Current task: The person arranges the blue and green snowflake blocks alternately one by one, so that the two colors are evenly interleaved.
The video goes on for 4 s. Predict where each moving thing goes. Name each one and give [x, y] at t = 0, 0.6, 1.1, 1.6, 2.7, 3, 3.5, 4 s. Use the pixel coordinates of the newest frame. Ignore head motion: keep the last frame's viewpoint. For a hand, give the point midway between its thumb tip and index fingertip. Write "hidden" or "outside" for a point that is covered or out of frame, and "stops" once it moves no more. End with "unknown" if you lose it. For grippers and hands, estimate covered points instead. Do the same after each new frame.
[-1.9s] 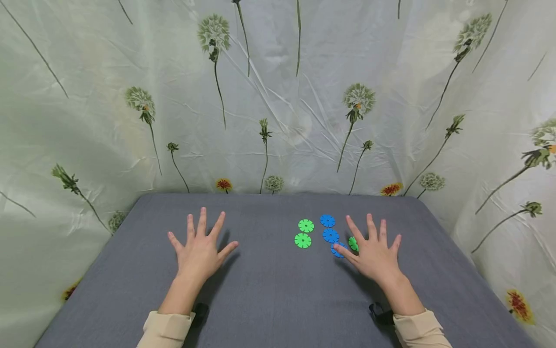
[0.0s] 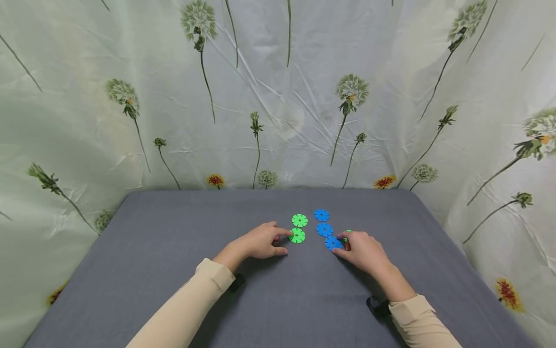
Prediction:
green snowflake block: [297, 236] [293, 241] [293, 241] [292, 244] [288, 242] [288, 242] [269, 228] [230, 219]
left hand: [288, 246] [285, 248] [291, 243] [290, 246] [291, 247] [291, 248] [270, 233] [232, 222]

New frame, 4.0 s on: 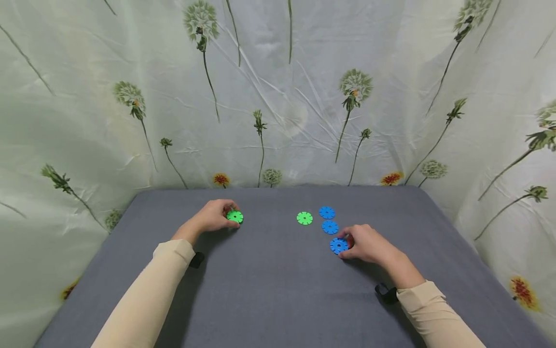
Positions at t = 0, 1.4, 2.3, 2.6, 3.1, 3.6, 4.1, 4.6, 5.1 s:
blue snowflake block: [339, 246] [339, 247] [338, 247] [339, 247] [338, 247] [338, 246] [322, 225] [281, 213] [261, 210]
right hand: [336, 251] [336, 251] [336, 251] [336, 251] [337, 252] [336, 251] [320, 228] [278, 216] [257, 211]

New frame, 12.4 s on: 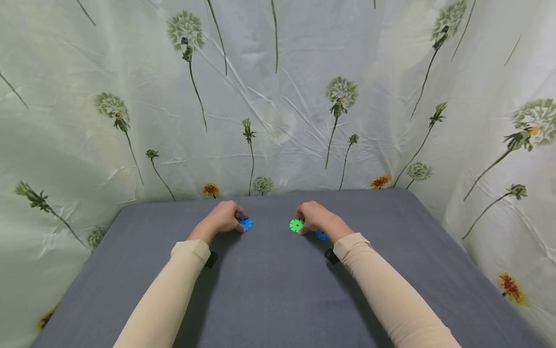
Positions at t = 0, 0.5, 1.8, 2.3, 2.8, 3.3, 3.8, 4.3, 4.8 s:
green snowflake block: [297, 225] [297, 225] [296, 225] [294, 225] [294, 226] [285, 225] [275, 222] [265, 222] [262, 223]
right hand: [295, 229] [296, 228] [293, 227] [290, 228] [290, 229] [281, 228] [271, 226] [262, 226] [258, 226]

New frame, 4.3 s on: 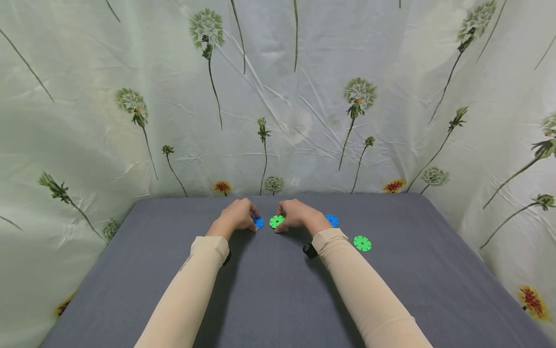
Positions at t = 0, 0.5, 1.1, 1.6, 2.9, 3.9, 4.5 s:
left hand: [256, 225] [256, 225] [256, 225] [256, 225] [256, 225] [265, 222] [271, 223]
right hand: [274, 226] [270, 226] [270, 225] [269, 225] [275, 225] [307, 217] [329, 215]

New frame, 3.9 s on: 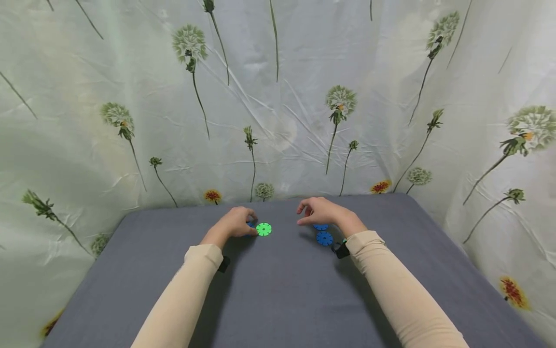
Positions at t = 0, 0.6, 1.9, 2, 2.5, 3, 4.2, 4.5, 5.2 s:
right hand: [295, 221] [317, 218] [334, 227] [332, 231] [326, 240] [325, 240] [321, 241] [318, 242] [318, 245]

